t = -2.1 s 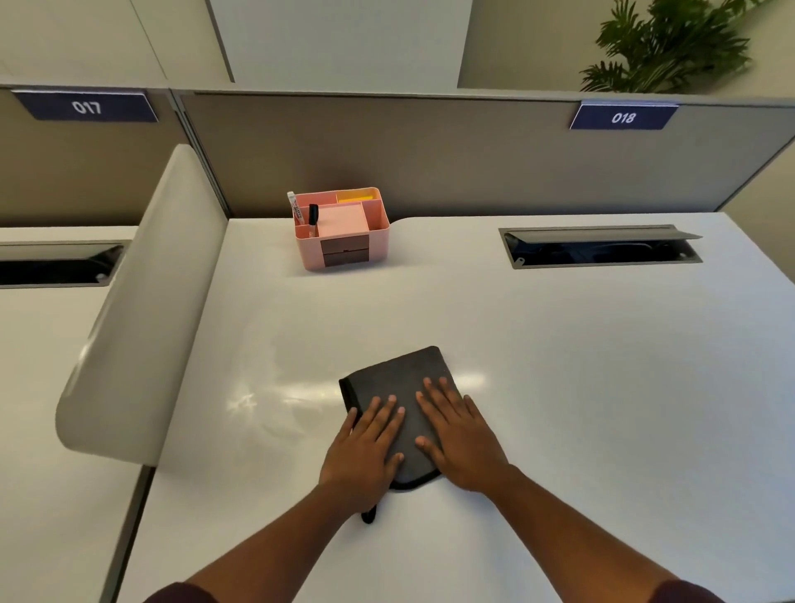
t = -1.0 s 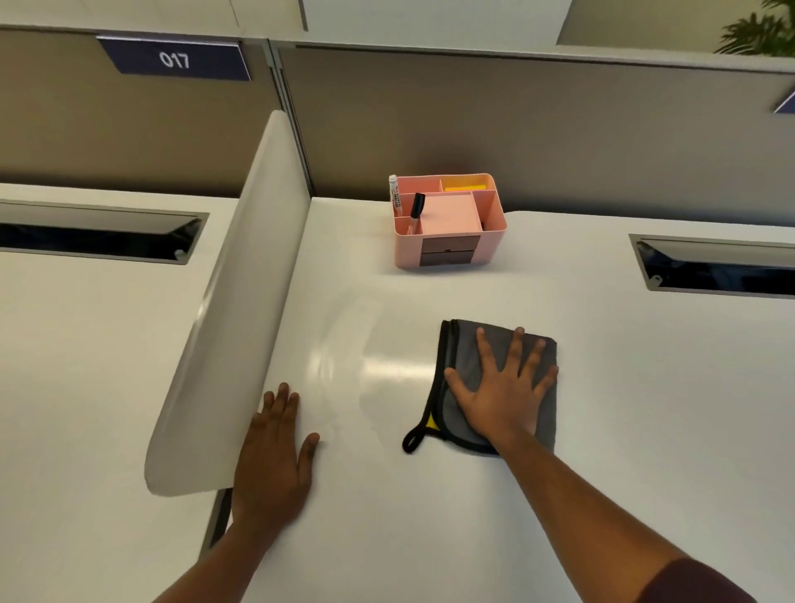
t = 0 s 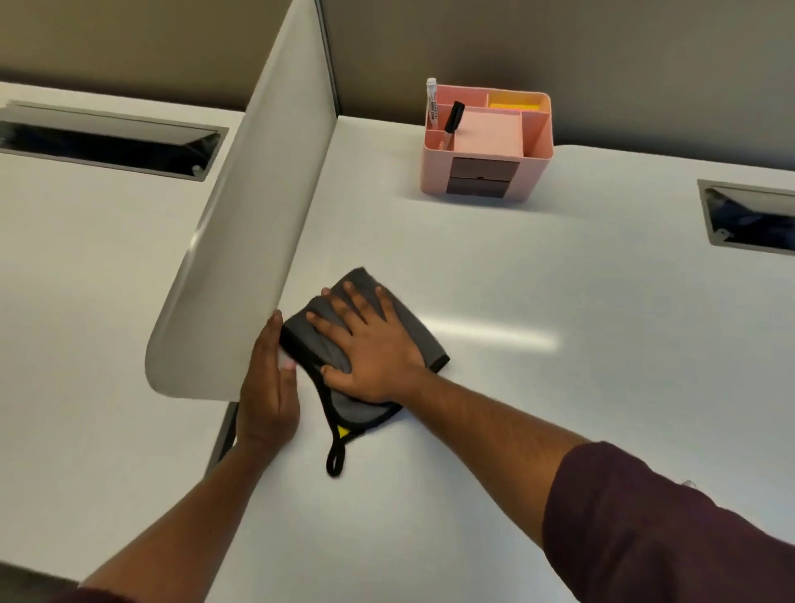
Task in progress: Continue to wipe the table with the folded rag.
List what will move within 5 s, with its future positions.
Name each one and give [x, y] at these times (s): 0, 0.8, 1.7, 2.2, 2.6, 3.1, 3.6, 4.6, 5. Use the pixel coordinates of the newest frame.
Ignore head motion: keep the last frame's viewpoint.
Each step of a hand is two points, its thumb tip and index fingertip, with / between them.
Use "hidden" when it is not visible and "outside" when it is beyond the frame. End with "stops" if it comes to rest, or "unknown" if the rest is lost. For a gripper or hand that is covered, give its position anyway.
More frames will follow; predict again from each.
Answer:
gray rag with black trim: [363, 352] [582, 301] [565, 488] [569, 599] [793, 566] outside [633, 374] [708, 390] [628, 246]
left hand: [285, 357]/[277, 321] [398, 422]/[377, 369] [384, 423]/[383, 375] [438, 472]/[421, 410] [475, 454]/[456, 397] [575, 327]/[549, 286] [574, 326]/[553, 287] [490, 311]/[462, 273] [481, 310]/[465, 271]
right hand: [325, 371]/[317, 317] [524, 289]/[562, 246] [483, 475]/[532, 416] [509, 586]/[549, 513] [735, 523]/outside outside [592, 390]/[602, 323] [657, 375]/[692, 330] [584, 228]/[622, 203]

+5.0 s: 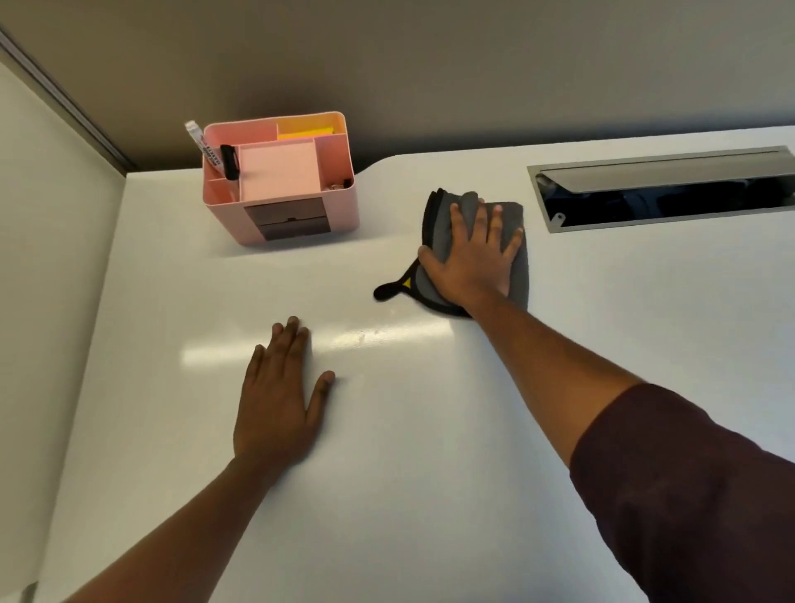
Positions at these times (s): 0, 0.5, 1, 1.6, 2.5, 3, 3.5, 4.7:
gray rag with black trim: [473, 255] [422, 425] [366, 335] [552, 360] [434, 336] [396, 504] [380, 526] [549, 449]
left hand: [324, 373]/[301, 329] [273, 396]/[246, 350] [212, 435]/[192, 394] [314, 438]/[284, 394] [190, 479]/[169, 439] [217, 511]/[188, 451] [279, 517]/[255, 453] [430, 395]/[394, 352]
right hand: [423, 248]/[459, 210] [404, 446]/[376, 380] [303, 344]/[336, 284] [500, 352]/[526, 302] [358, 335]/[401, 287] [359, 513]/[344, 446] [331, 538]/[347, 457] [533, 466]/[513, 391]

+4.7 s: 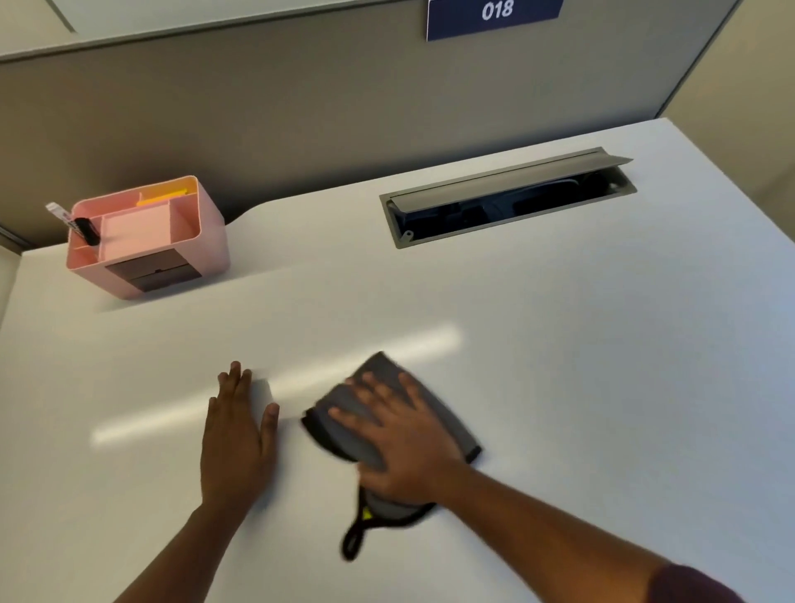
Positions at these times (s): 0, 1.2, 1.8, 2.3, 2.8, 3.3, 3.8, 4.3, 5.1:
gray rag with black trim: [390, 438] [383, 283] [346, 406] [538, 273] [620, 307] [389, 515] [412, 371] [401, 587] [460, 602]
left hand: [274, 405]/[248, 373] [303, 385]/[280, 351] [270, 374]/[254, 348] [416, 359]/[387, 328] [408, 359]/[386, 329] [248, 487]/[227, 449] [221, 558]/[199, 505] outside/[167, 572] outside/[170, 596]
right hand: [379, 455]/[353, 390] [335, 283]/[361, 243] [321, 427]/[300, 370] [508, 272]/[510, 233] [569, 303]/[590, 270] [361, 551]/[337, 474] [352, 382]/[382, 332] outside/[340, 536] outside/[415, 524]

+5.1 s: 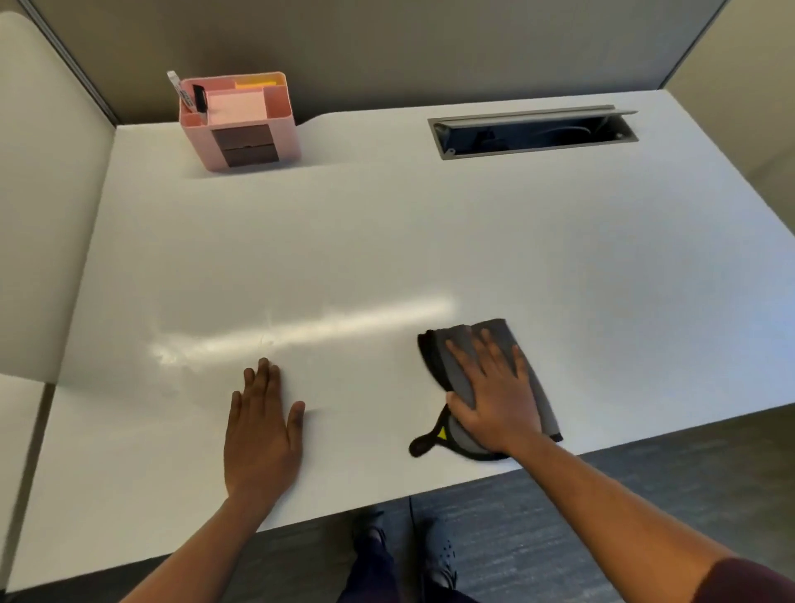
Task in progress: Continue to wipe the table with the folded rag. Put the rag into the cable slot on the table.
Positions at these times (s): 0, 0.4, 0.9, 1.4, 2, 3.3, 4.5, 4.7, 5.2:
gray rag with black trim: [488, 389] [406, 394] [487, 303] [390, 188] [337, 364] [445, 360] [572, 237] [595, 213] [607, 176]
left hand: [293, 405]/[268, 370] [292, 391]/[274, 369] [267, 323]/[243, 301] [266, 321]/[241, 295] [251, 378]/[229, 348] [405, 355]/[376, 330] [554, 228]/[539, 210] [574, 207]/[559, 182] [574, 174]/[556, 149]
right hand: [452, 392]/[456, 340] [360, 390]/[384, 338] [458, 291]/[476, 256] [353, 183]/[377, 158] [317, 392]/[282, 349] [456, 335]/[477, 314] [602, 223]/[592, 224] [625, 200]/[619, 192] [639, 170]/[647, 162]

